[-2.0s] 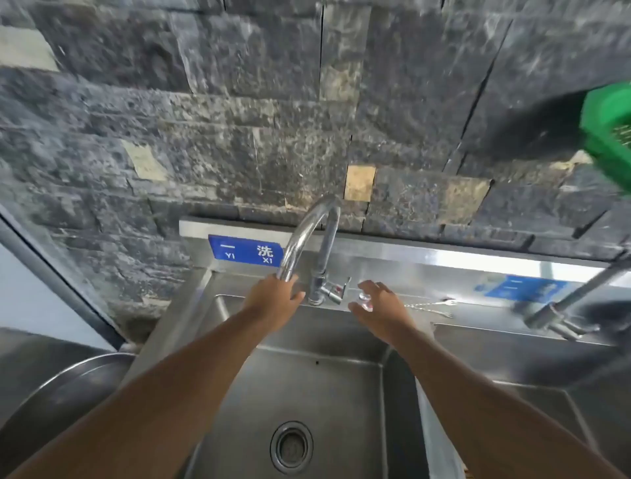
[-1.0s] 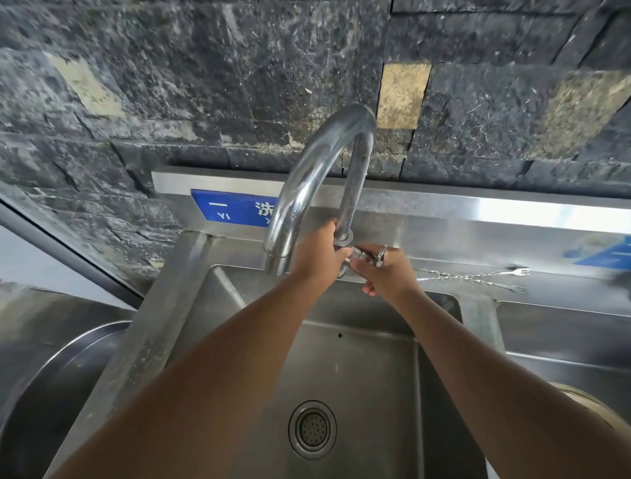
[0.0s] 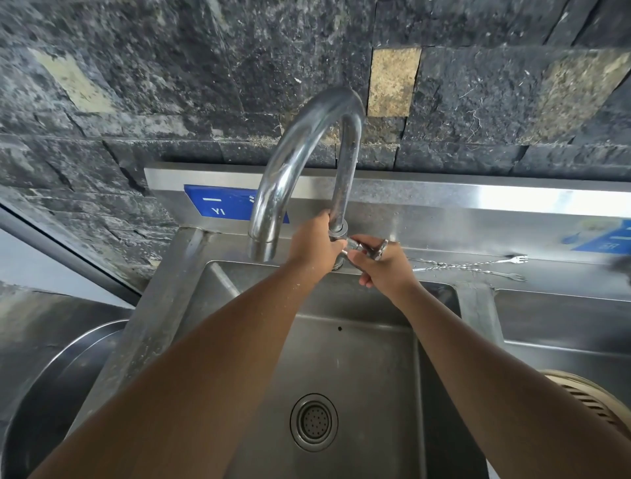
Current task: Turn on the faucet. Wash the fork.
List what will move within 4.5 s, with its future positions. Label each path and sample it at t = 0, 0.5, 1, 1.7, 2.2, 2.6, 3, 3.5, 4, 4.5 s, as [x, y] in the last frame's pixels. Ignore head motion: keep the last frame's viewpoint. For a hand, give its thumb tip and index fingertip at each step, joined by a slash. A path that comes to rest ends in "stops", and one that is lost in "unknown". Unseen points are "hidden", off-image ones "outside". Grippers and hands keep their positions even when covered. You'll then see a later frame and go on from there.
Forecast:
twisted metal bar spoon with fork end: [467, 265] [467, 265] [467, 265] [467, 265] [467, 265] [467, 265] [467, 265] [462, 266] [458, 260] [424, 307]
left hand: [344, 241]/[337, 224] [345, 241]/[337, 224] [345, 241]/[336, 223] [344, 241]/[337, 224] [344, 275]/[340, 263] [388, 305]/[383, 298] [383, 271]/[379, 285] [376, 272]/[369, 273] [376, 272]/[365, 275] [361, 292]/[357, 290]
right hand: [350, 250]/[346, 238] [351, 251]/[347, 238] [352, 252]/[347, 239] [347, 256]/[348, 240] [394, 293]/[397, 277] [461, 302]/[454, 294] [469, 273]/[457, 261] [471, 265]/[459, 262] [473, 265]/[454, 253] [443, 313]/[424, 295]

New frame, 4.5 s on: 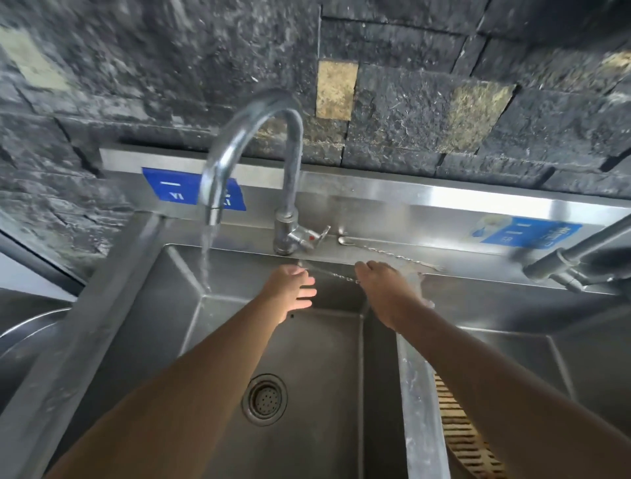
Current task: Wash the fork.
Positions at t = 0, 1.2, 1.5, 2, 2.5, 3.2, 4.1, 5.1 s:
twisted metal bar spoon with fork end: [355, 281] [130, 411] [106, 412] [89, 435] [73, 446] [122, 347] [158, 277] [151, 273]
left hand: [308, 273]/[305, 272] [209, 313]/[220, 328] [211, 311]/[215, 335] [195, 335]/[205, 347] [187, 334]/[197, 345] [210, 263]/[223, 289] [185, 320]/[186, 344] [201, 300]/[217, 310]
right hand: [376, 291]/[361, 276] [219, 293]/[211, 289] [220, 298]/[208, 308] [214, 293]/[199, 302] [209, 292]/[193, 306] [231, 249]/[221, 272] [267, 190]/[247, 211] [256, 198]/[242, 218]

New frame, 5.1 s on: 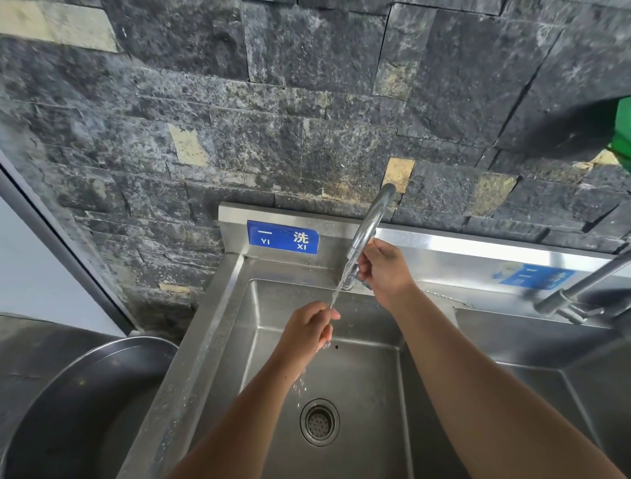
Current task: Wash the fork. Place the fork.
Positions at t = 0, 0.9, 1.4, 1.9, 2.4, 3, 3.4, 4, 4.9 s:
twisted metal bar spoon with fork end: [342, 286] [306, 381] [308, 394] [310, 378] [326, 353] [435, 343] [462, 341] stops
left hand: [327, 313]/[338, 321] [310, 354]/[324, 358] [308, 365]/[321, 370] [312, 348]/[328, 351] [339, 328]/[346, 331] [430, 355]/[438, 352] [458, 360]/[467, 357] [454, 356]/[457, 362] [459, 345]/[459, 350]
right hand: [363, 245]/[357, 258] [324, 318]/[317, 328] [325, 313]/[317, 323] [325, 318]/[319, 325] [338, 312]/[338, 319] [434, 313]/[433, 317] [455, 328]/[460, 333] [449, 325]/[456, 331] [451, 322]/[455, 330]

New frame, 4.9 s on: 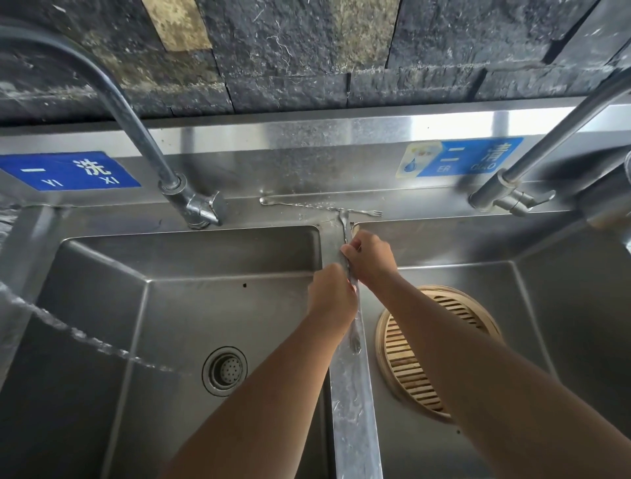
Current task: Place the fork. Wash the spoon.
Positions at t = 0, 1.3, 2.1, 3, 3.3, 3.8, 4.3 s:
twisted metal bar spoon with fork end: [350, 278] [331, 280] stops
twisted metal bar spoon with fork end: [320, 207] [308, 204] [307, 198] [93, 343] [82, 368] [39, 393] [37, 397]
left hand: [347, 279]/[345, 287] [264, 236]/[261, 209] [261, 260]/[258, 219] [82, 310]/[86, 309] [78, 332]/[77, 336] [46, 337]/[28, 357] [38, 328]/[30, 365]
right hand: [346, 246]/[352, 255] [328, 201]/[322, 201] [327, 198]/[319, 194] [79, 335]/[91, 338] [93, 339]/[84, 348] [46, 303]/[43, 278] [46, 288]/[28, 291]

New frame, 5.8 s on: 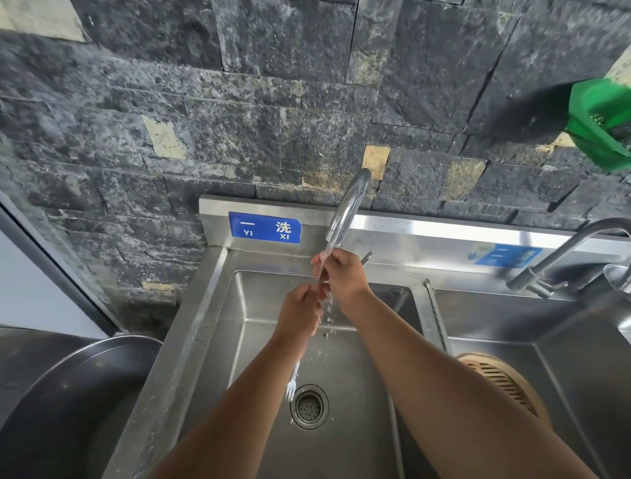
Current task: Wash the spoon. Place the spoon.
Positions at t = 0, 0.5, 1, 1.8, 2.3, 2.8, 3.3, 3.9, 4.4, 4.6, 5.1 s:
twisted metal bar spoon with fork end: [309, 326] [314, 310] [312, 288] [320, 273] [304, 322] [304, 361] [306, 360] [304, 365] [386, 363] [420, 348] [439, 313]
left hand: [318, 286]/[326, 300] [322, 266]/[332, 286] [311, 276]/[319, 291] [315, 287]/[320, 306] [309, 282]/[321, 296] [313, 311]/[324, 318] [313, 319]/[324, 323] [311, 316]/[321, 328] [386, 315]/[393, 323] [419, 311]/[426, 318] [434, 332]/[436, 328]
right hand: [326, 260]/[315, 266] [324, 252]/[314, 258] [328, 237]/[314, 238] [336, 220]/[324, 220] [313, 260]/[306, 275] [316, 292]/[309, 293] [305, 300]/[306, 288] [326, 279]/[304, 293] [388, 311]/[387, 319] [416, 303]/[420, 311] [430, 286]/[434, 291]

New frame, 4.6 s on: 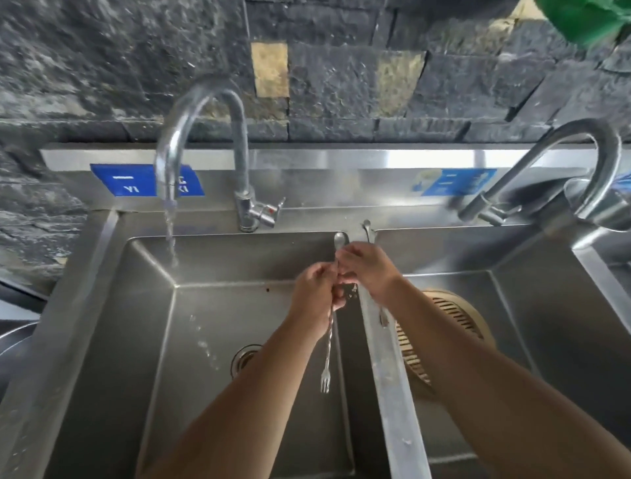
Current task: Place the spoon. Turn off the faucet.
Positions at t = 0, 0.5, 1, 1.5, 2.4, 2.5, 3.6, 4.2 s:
twisted metal bar spoon with fork end: [332, 314] [368, 265] [363, 270] [361, 270] [355, 243] stops
left hand: [337, 268]/[346, 274] [367, 283]/[370, 279] [362, 284]/[363, 283] [363, 283]/[363, 284] [295, 259]/[292, 253] [268, 246]/[266, 241] [252, 193]/[246, 187] [249, 195]/[243, 186]
right hand: [338, 256]/[340, 266] [367, 229]/[370, 235] [362, 233]/[369, 240] [361, 232]/[364, 237] [327, 230]/[322, 228] [306, 231]/[306, 220] [265, 210]/[269, 203] [265, 208]/[270, 203]

